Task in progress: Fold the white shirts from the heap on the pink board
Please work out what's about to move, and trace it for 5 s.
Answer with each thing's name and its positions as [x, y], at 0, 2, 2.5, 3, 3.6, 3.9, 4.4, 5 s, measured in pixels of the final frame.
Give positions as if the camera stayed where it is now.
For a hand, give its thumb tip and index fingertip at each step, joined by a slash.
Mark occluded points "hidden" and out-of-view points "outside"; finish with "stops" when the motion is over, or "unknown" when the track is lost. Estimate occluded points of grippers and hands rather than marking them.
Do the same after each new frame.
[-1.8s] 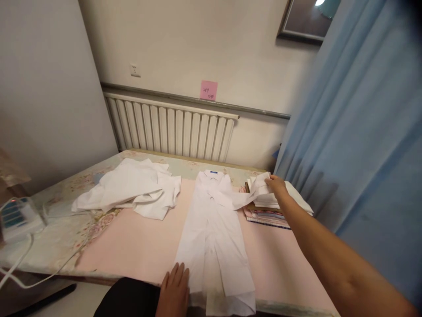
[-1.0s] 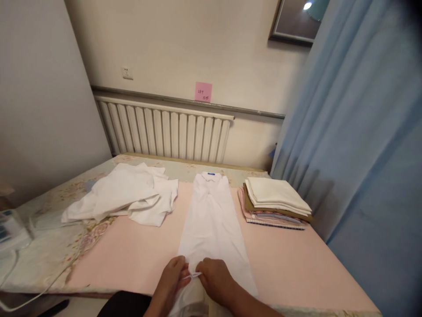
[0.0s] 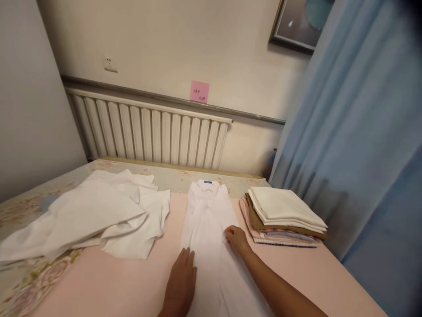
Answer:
right hand: [229, 233]/[225, 235] [200, 189]/[198, 189] [197, 188]/[195, 185] [189, 208]/[191, 201] [215, 261]/[210, 244] stops

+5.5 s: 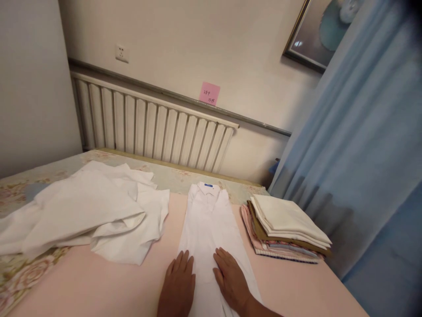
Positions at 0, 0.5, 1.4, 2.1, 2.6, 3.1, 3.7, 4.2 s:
left hand: [189, 273]/[193, 259] [189, 274]/[194, 259] [190, 273]/[193, 258] [193, 274]/[194, 257] [193, 289]/[192, 268] [194, 293]/[192, 270] unknown
right hand: [218, 270]/[213, 255] [218, 269]/[213, 255] [219, 269]/[214, 255] outside/[232, 287] outside outside outside outside

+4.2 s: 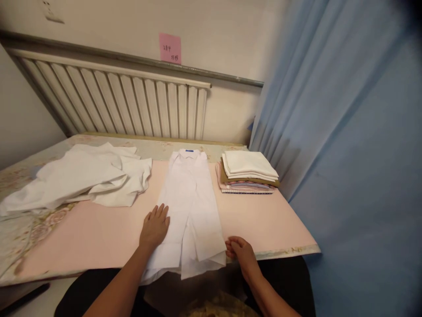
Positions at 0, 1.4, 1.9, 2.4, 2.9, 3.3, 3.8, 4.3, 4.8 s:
right hand: [229, 239]/[228, 239] [211, 238]/[206, 225] stops

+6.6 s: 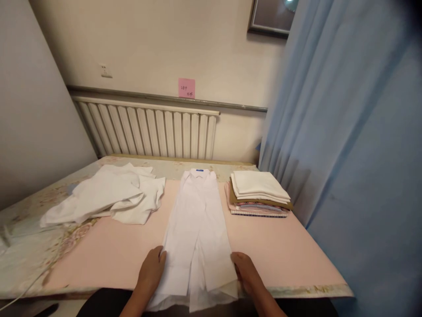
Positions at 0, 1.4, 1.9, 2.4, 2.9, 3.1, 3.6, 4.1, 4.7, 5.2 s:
white collared shirt: [198, 226] [201, 231] [200, 217] [200, 216] [200, 216] [200, 216] [199, 220] [200, 238] stops
right hand: [230, 253]/[230, 263] [250, 244]/[244, 247] [228, 212]/[228, 211] [209, 243]/[206, 229] [225, 258]/[222, 239] [228, 254]/[220, 243] [228, 256]/[218, 246] [225, 291]/[217, 270] [213, 269]/[208, 246] [219, 247]/[219, 233]

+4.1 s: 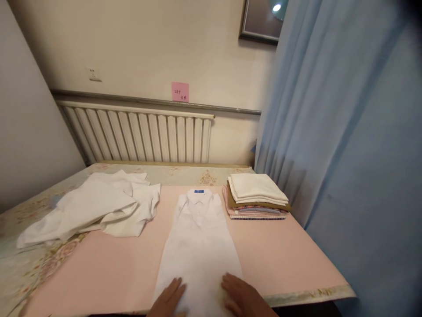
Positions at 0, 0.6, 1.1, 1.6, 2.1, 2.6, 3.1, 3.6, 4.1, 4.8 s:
white collared shirt: [199, 247] [200, 245] [200, 245] [200, 245] [200, 245] [200, 245] [202, 240] [201, 237] stops
left hand: [182, 302]/[187, 278] [195, 263]/[197, 245] [188, 251]/[186, 237] unknown
right hand: [229, 305]/[220, 283] [215, 281]/[208, 257] [220, 256]/[219, 240] [206, 256]/[204, 239] [208, 232]/[212, 221] [209, 214]/[213, 206] [216, 194]/[218, 193] unknown

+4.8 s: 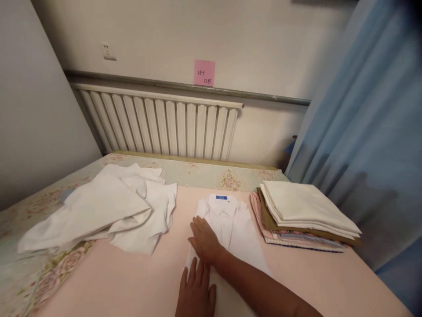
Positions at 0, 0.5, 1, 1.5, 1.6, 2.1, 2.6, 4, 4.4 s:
left hand: [207, 284]/[210, 261] [207, 286]/[210, 262] [207, 286]/[209, 262] [211, 283]/[209, 260] [212, 282]/[209, 260] [216, 283]/[213, 262] [239, 300]/[243, 277] outside outside
right hand: [192, 236]/[192, 222] [187, 219]/[194, 207] [198, 260]/[195, 243] [244, 304]/[239, 275] [246, 302]/[241, 274] [246, 301]/[243, 275] [249, 299]/[243, 276] stops

